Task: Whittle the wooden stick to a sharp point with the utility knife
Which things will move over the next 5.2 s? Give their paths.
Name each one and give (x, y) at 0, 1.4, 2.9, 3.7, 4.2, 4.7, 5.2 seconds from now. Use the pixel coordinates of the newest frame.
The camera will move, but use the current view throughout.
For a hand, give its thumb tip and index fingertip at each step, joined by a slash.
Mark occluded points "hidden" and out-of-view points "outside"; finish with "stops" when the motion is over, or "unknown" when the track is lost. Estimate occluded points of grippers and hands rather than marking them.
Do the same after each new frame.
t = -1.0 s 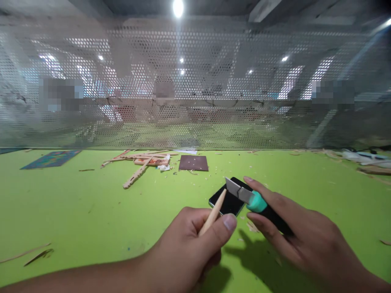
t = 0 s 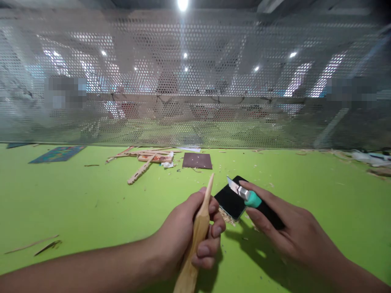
tapered wooden stick: (199, 234) (230, 237) (209, 231) (208, 229) (208, 225) (208, 233) (209, 229)
teal and black utility knife: (256, 202) (279, 204) (245, 227) (242, 227) (252, 210) (243, 232) (245, 223)
left hand: (208, 189)/(213, 213) (252, 238)/(240, 256) (245, 233)/(237, 238) (246, 229)/(234, 237) (241, 219)/(229, 237) (250, 233)/(233, 239) (245, 224)/(231, 242)
right hand: (249, 210)/(240, 186) (252, 197)/(247, 204) (247, 238)/(237, 213) (246, 238)/(230, 213) (249, 221)/(241, 196) (244, 241)/(228, 219) (245, 236)/(235, 208)

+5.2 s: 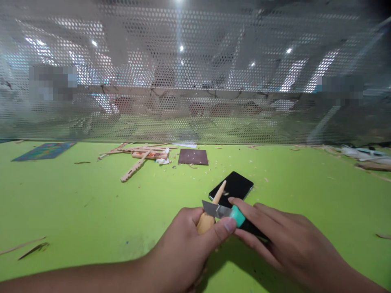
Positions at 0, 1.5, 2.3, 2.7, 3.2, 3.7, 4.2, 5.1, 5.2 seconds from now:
tapered wooden stick: (205, 225) (202, 222) (203, 227) (202, 222) (202, 218) (206, 215) (204, 226) (206, 225) (206, 224)
teal and black utility knife: (240, 218) (239, 224) (238, 227) (236, 221) (251, 199) (250, 201) (240, 225) (242, 220) (247, 215)
left hand: (241, 220)/(226, 238) (237, 223)/(216, 240) (237, 229)/(230, 232) (232, 214)/(217, 236) (237, 219)/(221, 230) (213, 202)/(219, 225) (249, 237)/(230, 224) (233, 223)/(222, 229) (233, 220)/(225, 227)
right hand: (240, 231)/(230, 203) (238, 238)/(228, 208) (241, 234)/(224, 212) (234, 235)/(225, 205) (248, 211)/(243, 187) (246, 211)/(239, 189) (240, 236)/(225, 210) (244, 232)/(233, 201) (246, 226)/(237, 194)

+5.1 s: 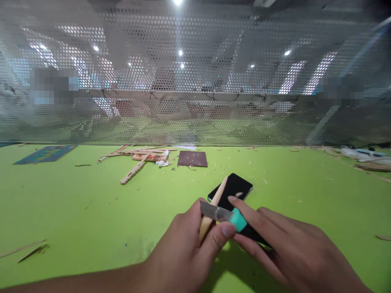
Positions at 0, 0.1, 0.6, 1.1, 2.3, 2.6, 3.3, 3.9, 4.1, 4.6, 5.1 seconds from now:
teal and black utility knife: (241, 222) (245, 217) (240, 227) (239, 230) (239, 229) (241, 225) (240, 228) (241, 222) (250, 208) (240, 225) (251, 203)
left hand: (231, 225)/(221, 231) (231, 222)/(224, 230) (237, 231)/(217, 229) (233, 228)/(216, 233) (238, 236)/(225, 243) (236, 229)/(229, 237) (238, 231)/(220, 232) (230, 220)/(217, 232) (229, 218)/(219, 226) (239, 229)/(224, 236) (228, 220)/(217, 234)
right hand: (243, 234)/(231, 203) (244, 228)/(235, 196) (241, 235)/(225, 210) (240, 241)/(225, 213) (242, 240)/(225, 211) (241, 236)/(228, 204) (240, 236)/(224, 210) (240, 234)/(230, 202) (246, 222)/(237, 193) (242, 237)/(228, 204) (246, 213)/(240, 186)

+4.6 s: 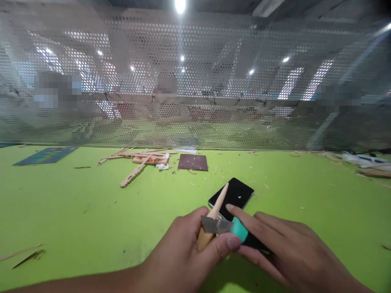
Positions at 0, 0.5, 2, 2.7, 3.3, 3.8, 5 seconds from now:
tapered wooden stick: (205, 235) (207, 230) (201, 230) (204, 225) (206, 233) (207, 231) (205, 237)
teal and black utility knife: (242, 232) (252, 209) (238, 230) (246, 217) (240, 237) (245, 226) (242, 235)
left hand: (240, 236)/(225, 243) (230, 227)/(218, 241) (235, 226)/(220, 244) (229, 223)/(223, 235) (233, 235)/(220, 252) (230, 224)/(222, 242) (238, 243)/(223, 249)
right hand: (244, 245)/(229, 210) (248, 219)/(241, 192) (236, 244)/(226, 209) (243, 227)/(232, 205) (240, 250)/(225, 219) (244, 238)/(234, 206) (244, 248)/(230, 215)

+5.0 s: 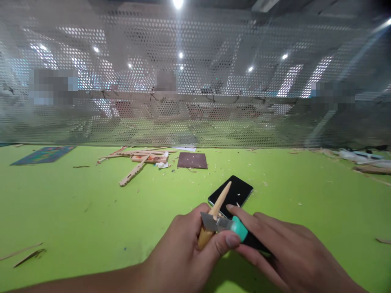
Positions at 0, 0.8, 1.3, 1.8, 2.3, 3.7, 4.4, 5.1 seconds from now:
teal and black utility knife: (241, 231) (256, 212) (241, 234) (256, 214) (242, 236) (255, 215) (243, 228) (254, 208)
left hand: (237, 239)/(223, 245) (233, 225)/(220, 237) (244, 248)/(219, 242) (234, 225)/(218, 241) (263, 256)/(244, 239) (239, 226)/(228, 247) (236, 225)/(227, 240) (227, 215)/(215, 239)
right hand: (243, 244)/(229, 212) (253, 225)/(243, 195) (242, 249)/(225, 218) (251, 225)/(242, 195) (245, 244)/(227, 216) (249, 225)/(240, 195) (240, 239)/(231, 206) (251, 219)/(243, 193)

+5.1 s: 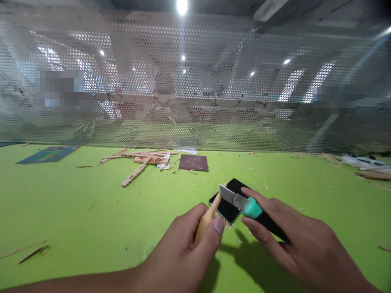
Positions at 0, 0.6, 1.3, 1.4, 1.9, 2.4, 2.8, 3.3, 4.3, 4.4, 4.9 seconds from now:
teal and black utility knife: (255, 211) (243, 229) (239, 217) (235, 223) (233, 233) (242, 210) (240, 215) (237, 225) (237, 229) (235, 237) (247, 213)
left hand: (228, 217)/(216, 241) (235, 231)/(224, 244) (230, 232)/(222, 236) (229, 230)/(221, 233) (225, 230)/(215, 241) (229, 232)/(221, 242) (222, 218)/(223, 234) (231, 229)/(225, 234) (234, 232)/(233, 229) (235, 234)/(233, 233) (232, 230)/(228, 246)
right hand: (252, 222)/(244, 195) (243, 237)/(233, 205) (241, 226)/(226, 208) (236, 234)/(221, 215) (234, 244)/(220, 219) (243, 222)/(232, 199) (242, 223)/(229, 206) (239, 233)/(221, 216) (238, 237)/(222, 218) (236, 246)/(218, 225) (246, 226)/(234, 200)

